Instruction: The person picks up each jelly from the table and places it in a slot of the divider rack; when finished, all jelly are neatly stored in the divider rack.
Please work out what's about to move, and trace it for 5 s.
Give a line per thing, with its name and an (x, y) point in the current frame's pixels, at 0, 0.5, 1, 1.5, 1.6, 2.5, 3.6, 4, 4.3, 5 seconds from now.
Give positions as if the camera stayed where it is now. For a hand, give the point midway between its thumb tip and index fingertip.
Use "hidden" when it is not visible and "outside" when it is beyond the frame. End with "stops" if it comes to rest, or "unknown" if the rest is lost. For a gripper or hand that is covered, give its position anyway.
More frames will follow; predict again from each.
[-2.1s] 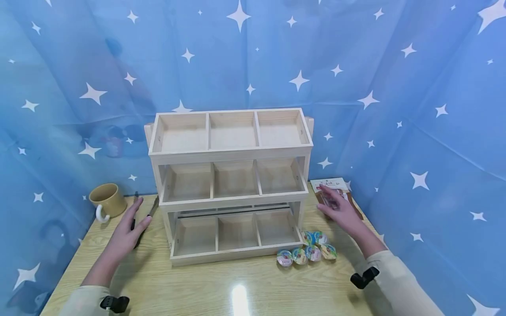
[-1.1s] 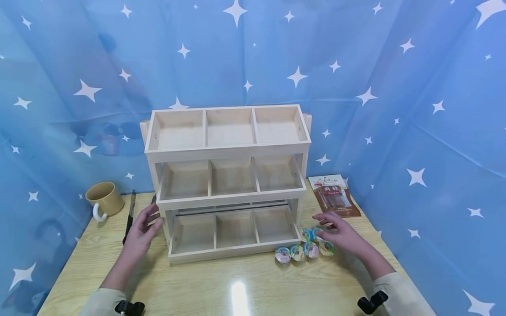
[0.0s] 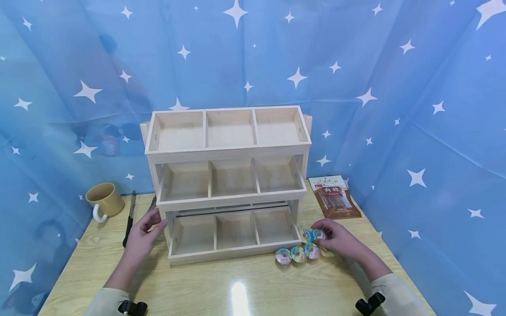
white jelly cup with blue lid: (319, 235) (320, 229) (317, 222) (291, 225) (283, 226) (233, 229) (188, 235) (184, 237) stops
right hand: (320, 236) (323, 229) (319, 225) (294, 226) (286, 227) (237, 232) (192, 236) (188, 240) (186, 242) (206, 236)

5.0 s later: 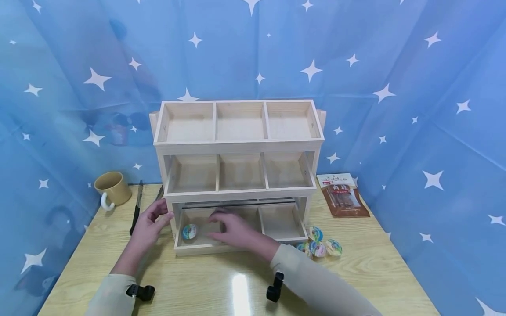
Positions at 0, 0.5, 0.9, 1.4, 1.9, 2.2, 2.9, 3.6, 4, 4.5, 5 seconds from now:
yellow jelly cup: (334, 248) (334, 248) (334, 248) (334, 248) (333, 246) (336, 245) (318, 229) (273, 226) (253, 225) (232, 223) (216, 223)
right hand: (213, 230) (261, 236) (306, 234) (334, 241) (337, 244) (339, 244) (323, 230) (277, 229) (257, 229) (235, 225) (220, 226)

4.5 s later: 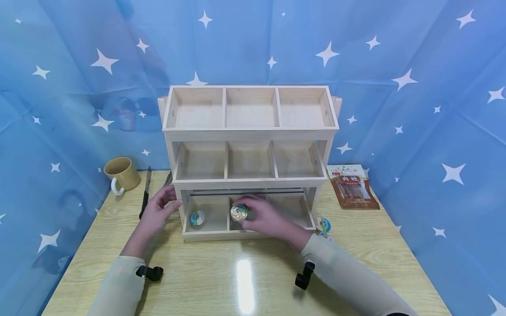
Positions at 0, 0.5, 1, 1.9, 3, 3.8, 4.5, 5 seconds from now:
yellow jelly cup: (240, 212) (224, 212) (215, 215) stops
right hand: (243, 215) (228, 215) (219, 217) (217, 219) (238, 215) (313, 225) (328, 221) (326, 224)

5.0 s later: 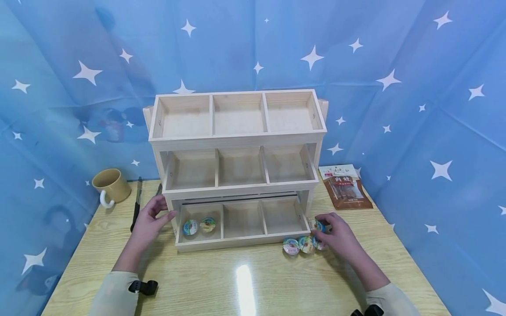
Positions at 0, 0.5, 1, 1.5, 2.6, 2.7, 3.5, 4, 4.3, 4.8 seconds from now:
yellow jelly cup: (323, 226) (322, 226) (318, 229) (319, 229) (316, 219) (311, 219) (271, 219) (247, 218) (237, 220) (232, 222)
right hand: (320, 226) (322, 225) (319, 227) (318, 229) (320, 219) (317, 219) (274, 221) (251, 221) (242, 222) (237, 225)

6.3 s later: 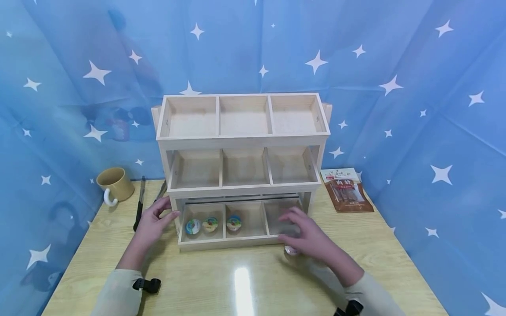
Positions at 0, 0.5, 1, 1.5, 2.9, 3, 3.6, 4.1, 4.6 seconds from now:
pink jelly cup: (326, 250) (326, 250) (327, 251) (326, 250) (269, 225) (265, 223) (253, 221) stops
right hand: (283, 230) (320, 240) (326, 251) (329, 253) (273, 228) (269, 226) (257, 223) stops

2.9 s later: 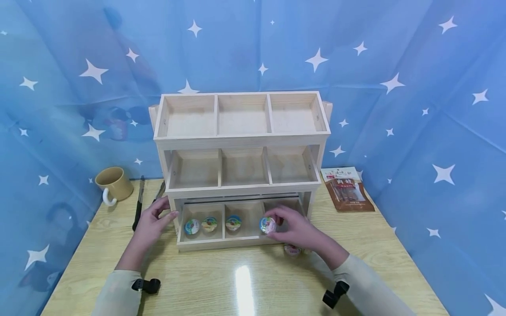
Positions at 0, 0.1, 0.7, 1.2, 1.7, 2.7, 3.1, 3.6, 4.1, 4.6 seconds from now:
pink jelly cup: (268, 226) (264, 224) (252, 221) stops
right hand: (272, 228) (268, 227) (256, 223) (254, 223) (253, 224) (259, 222) (282, 227) (306, 244) (314, 248) (313, 249)

